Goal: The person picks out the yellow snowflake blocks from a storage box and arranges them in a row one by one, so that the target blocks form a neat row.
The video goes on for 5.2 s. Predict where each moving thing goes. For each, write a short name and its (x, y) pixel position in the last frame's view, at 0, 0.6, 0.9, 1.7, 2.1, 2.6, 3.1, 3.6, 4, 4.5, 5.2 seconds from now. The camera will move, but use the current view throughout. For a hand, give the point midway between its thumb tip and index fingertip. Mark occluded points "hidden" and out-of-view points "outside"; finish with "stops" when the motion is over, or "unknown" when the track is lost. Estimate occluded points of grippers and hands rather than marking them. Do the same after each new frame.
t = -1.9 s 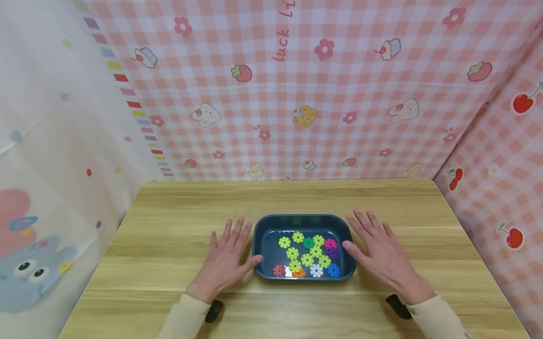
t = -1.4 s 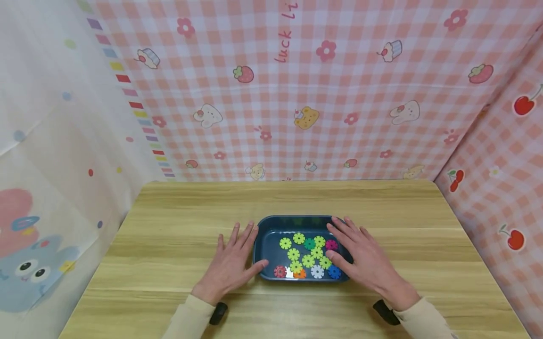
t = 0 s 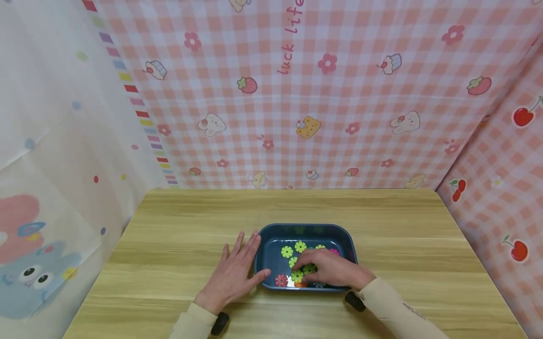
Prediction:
yellow snowflake block: (297, 276) (296, 276) (297, 276) (298, 271) (302, 266) (308, 273) (325, 275) (353, 267) (369, 259) (374, 260) (370, 269)
right hand: (293, 272) (292, 274) (292, 273) (293, 268) (297, 263) (303, 270) (318, 273) (347, 264) (363, 256) (367, 256) (364, 265)

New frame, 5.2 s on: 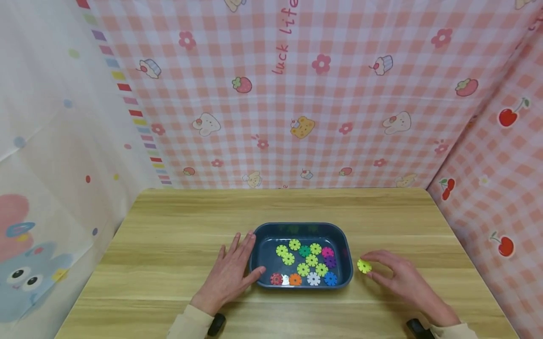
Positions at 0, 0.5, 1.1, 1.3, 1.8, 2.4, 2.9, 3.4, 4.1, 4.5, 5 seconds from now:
right hand: (358, 262) (359, 263) (356, 262) (355, 263) (356, 264) (357, 253) (344, 253) (324, 257) (304, 261) (299, 262) (296, 266)

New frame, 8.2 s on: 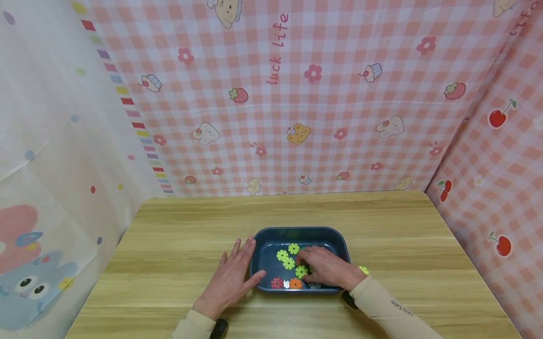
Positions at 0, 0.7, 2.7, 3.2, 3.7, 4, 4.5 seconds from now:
yellow snowflake block: (301, 271) (302, 271) (336, 257) (359, 256) (375, 259) (377, 262) (375, 267)
right hand: (296, 268) (296, 268) (331, 255) (353, 253) (369, 255) (371, 258) (369, 262)

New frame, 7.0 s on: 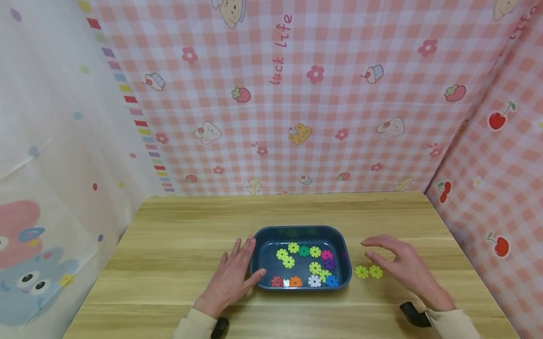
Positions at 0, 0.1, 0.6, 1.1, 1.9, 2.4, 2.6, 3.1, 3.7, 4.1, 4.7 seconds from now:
right hand: (357, 245) (353, 245) (327, 248) (306, 252) (285, 256) (284, 261) stops

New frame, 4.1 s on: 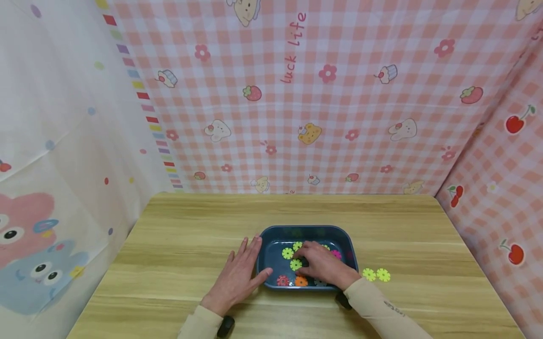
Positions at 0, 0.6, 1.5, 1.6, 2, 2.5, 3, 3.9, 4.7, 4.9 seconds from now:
yellow snowflake block: (295, 265) (295, 264) (300, 259) (302, 259) (312, 256) (328, 256) (351, 256) (384, 258) (398, 264) (400, 267)
right hand: (291, 262) (292, 262) (296, 257) (298, 256) (308, 254) (324, 255) (344, 254) (375, 255) (390, 260) (393, 263)

